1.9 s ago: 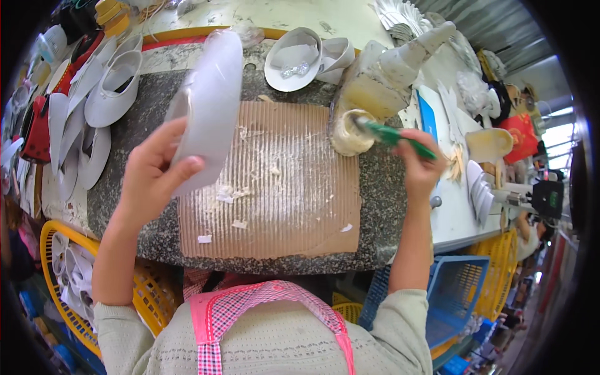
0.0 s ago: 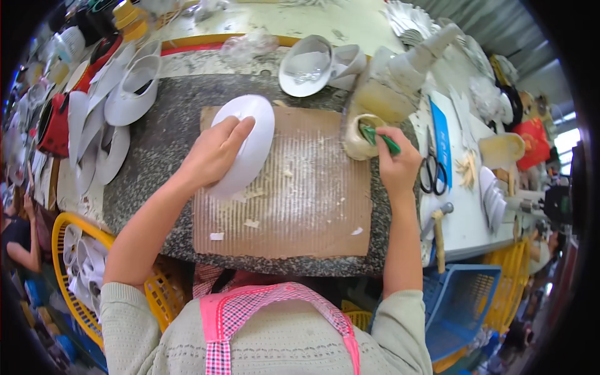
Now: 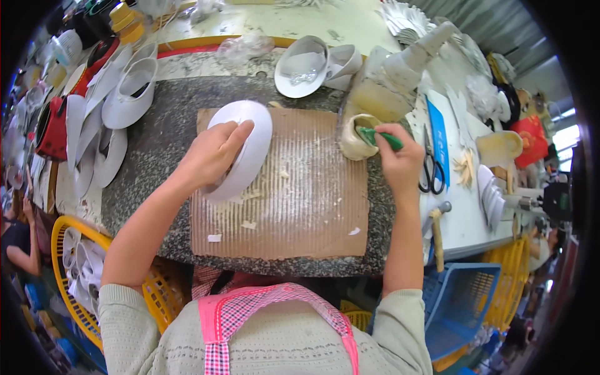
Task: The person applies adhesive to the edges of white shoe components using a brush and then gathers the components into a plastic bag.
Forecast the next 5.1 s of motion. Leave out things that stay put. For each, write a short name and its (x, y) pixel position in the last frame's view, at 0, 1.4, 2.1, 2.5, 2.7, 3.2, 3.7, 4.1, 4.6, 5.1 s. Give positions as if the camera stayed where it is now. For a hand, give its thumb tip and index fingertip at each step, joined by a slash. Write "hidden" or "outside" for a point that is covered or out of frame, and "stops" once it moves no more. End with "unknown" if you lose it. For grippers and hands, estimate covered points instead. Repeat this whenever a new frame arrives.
green glue brush: (379, 138) (274, 216) (334, 200) (266, 208) (305, 172) (374, 164) (412, 139) (411, 164) (413, 178) (302, 190)
white shoe upper: (240, 150) (252, 155) (261, 167) (265, 156) (254, 156) (257, 161) (320, 182) (334, 187) (255, 138) (265, 164)
left hand: (246, 124)/(236, 139) (178, 121)/(262, 123) (267, 135)/(247, 135) (218, 186)/(216, 176) (214, 182)/(215, 172) (218, 187)/(222, 174) (284, 220)/(298, 209) (306, 226)/(318, 205) (212, 134)/(215, 126) (243, 143)/(246, 138)
right hand: (389, 137)/(390, 131) (302, 215)/(296, 212) (344, 205)/(347, 196) (279, 211)/(276, 204) (317, 183)/(315, 173) (376, 165)/(379, 157) (410, 138)/(411, 133) (423, 164)/(426, 158) (430, 182)/(431, 175) (309, 202)/(302, 196)

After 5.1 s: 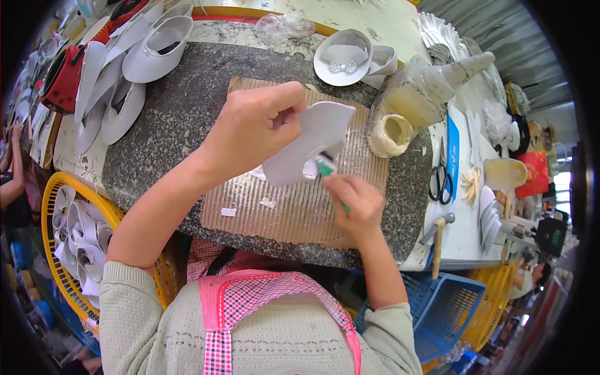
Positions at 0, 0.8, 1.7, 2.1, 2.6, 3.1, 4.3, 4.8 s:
green glue brush: (330, 176) (448, 159) (361, 161) (425, 164) (274, 153) (282, 148) (339, 200) (367, 177)
white shoe upper: (307, 142) (321, 101) (284, 137) (279, 140) (271, 142) (270, 148) outside (118, 56)
left hand: (288, 117)/(293, 113) (306, 183)/(310, 176) (263, 188)/(274, 173) (250, 189)/(260, 175) (249, 192)/(262, 180) (249, 194)/(256, 183) (97, 20)/(102, 16) (84, 100)/(95, 88)
right hand: (333, 190)/(330, 182) (453, 158)/(454, 152) (374, 153)/(374, 148) (440, 160)/(442, 153) (291, 160)/(285, 155) (290, 167)/(283, 161) (355, 192)/(352, 183) (392, 173)/(385, 165)

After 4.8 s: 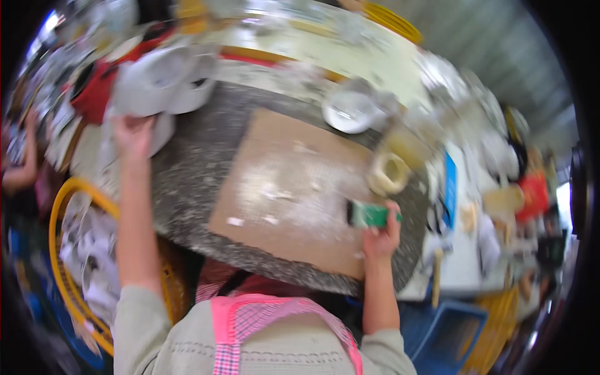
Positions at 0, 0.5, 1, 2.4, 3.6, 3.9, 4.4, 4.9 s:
green glue brush: (373, 215) (380, 220) (398, 220) (342, 209) (408, 207) (332, 227) (363, 214) (427, 199)
white shoe upper: (349, 108) (359, 116) (323, 124) (295, 191) (301, 160) (294, 151) (281, 161) (290, 169)
left hand: (119, 114)/(131, 106) (371, 96)/(388, 87) (323, 99)/(316, 91) (281, 223)/(283, 210) (303, 163)/(305, 166) (264, 132)/(304, 153) (269, 129)/(291, 151) (283, 223)/(294, 210)
right hand: (395, 211)/(390, 204) (396, 217)/(395, 212) (411, 219)/(412, 214) (345, 206)/(343, 201) (418, 203)/(419, 201) (343, 217)/(344, 211) (363, 214)/(368, 207) (441, 198)/(442, 197)

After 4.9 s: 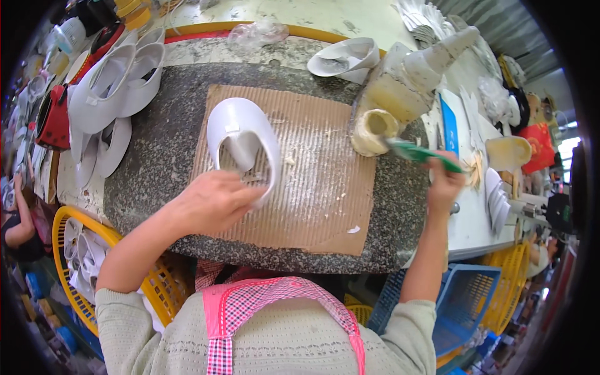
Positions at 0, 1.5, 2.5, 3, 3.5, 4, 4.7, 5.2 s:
green glue brush: (422, 156) (306, 204) (349, 192) (357, 222) (409, 157) (329, 155) (437, 149) (319, 121)
white shoe upper: (244, 148) (255, 162) (263, 167) (264, 152) (226, 132) (296, 121) (259, 102) (289, 139)
left hand: (250, 212)/(259, 194) (210, 168)/(201, 160) (232, 199)/(235, 179) (242, 157)/(249, 142) (181, 163)/(183, 143) (278, 108)/(288, 94) (264, 158)/(273, 149) (274, 216)/(276, 200)
right hand: (439, 153)/(439, 152) (307, 213)/(310, 205) (363, 195)/(363, 188) (369, 193)/(362, 179) (429, 160)/(431, 156) (332, 155)/(333, 147) (434, 151)/(433, 152) (318, 122)/(318, 110)

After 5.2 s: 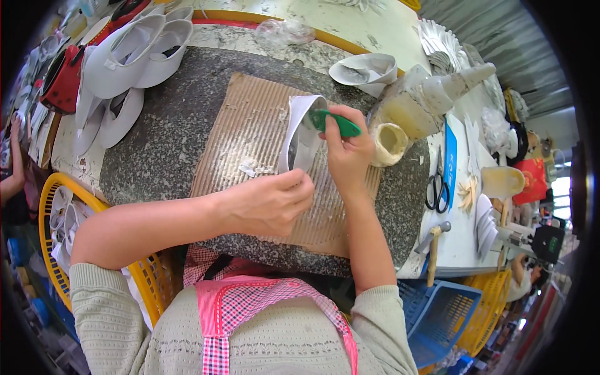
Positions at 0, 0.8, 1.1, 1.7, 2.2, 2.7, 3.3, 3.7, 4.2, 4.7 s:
green glue brush: (333, 123) (265, 136) (257, 156) (282, 174) (260, 154) (283, 174) (267, 184) (286, 170) (319, 222) (309, 222)
white shoe upper: (302, 136) (260, 154) (255, 155) (258, 152) (258, 153) (270, 149) (253, 147) (257, 155) (256, 80) (233, 28)
left hand: (278, 209)/(281, 193) (231, 203)/(243, 187) (228, 204)/(238, 191) (229, 206)/(235, 196) (230, 205)/(236, 196) (241, 209)/(235, 206) (230, 205)/(230, 201) (232, 207)/(238, 199) (194, 75)/(196, 67) (208, 41)/(197, 38)
right hand: (331, 123)/(333, 112) (275, 140)/(270, 128) (264, 155)/(254, 152) (283, 182)/(272, 175) (265, 157)/(262, 151) (280, 164)/(277, 158) (277, 175)/(270, 169) (296, 158)/(298, 152) (325, 210)/(326, 203) (315, 213)/(315, 204)

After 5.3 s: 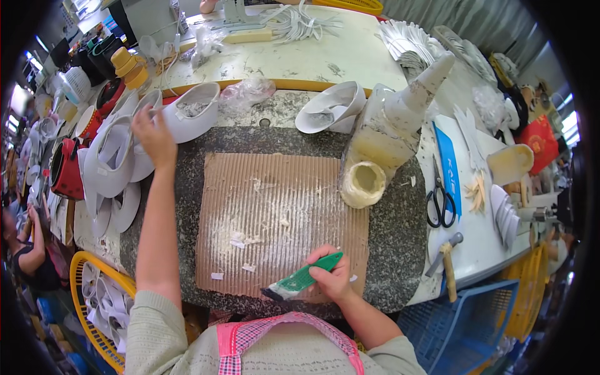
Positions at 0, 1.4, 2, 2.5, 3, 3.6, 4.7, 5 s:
green glue brush: (304, 277) (353, 250) (396, 178) (333, 238) (289, 213) (397, 191) (289, 269) (393, 186)
white shoe upper: (331, 109) (331, 109) (228, 187) (257, 225) (260, 229) (237, 208) (246, 192) (246, 202)
left hand: (166, 113)/(158, 103) (185, 212)/(190, 195) (231, 242)/(225, 221) (256, 271)/(244, 250) (238, 273)/(234, 255) (224, 244)/(223, 232) (176, 193)/(235, 188) (247, 247)/(242, 235)
right hand: (310, 270)/(309, 262) (369, 245)/(375, 237) (395, 173)/(397, 169) (337, 237)/(336, 227) (299, 219)/(293, 212) (416, 186)/(419, 178) (303, 265)/(301, 258) (400, 186)/(401, 179)

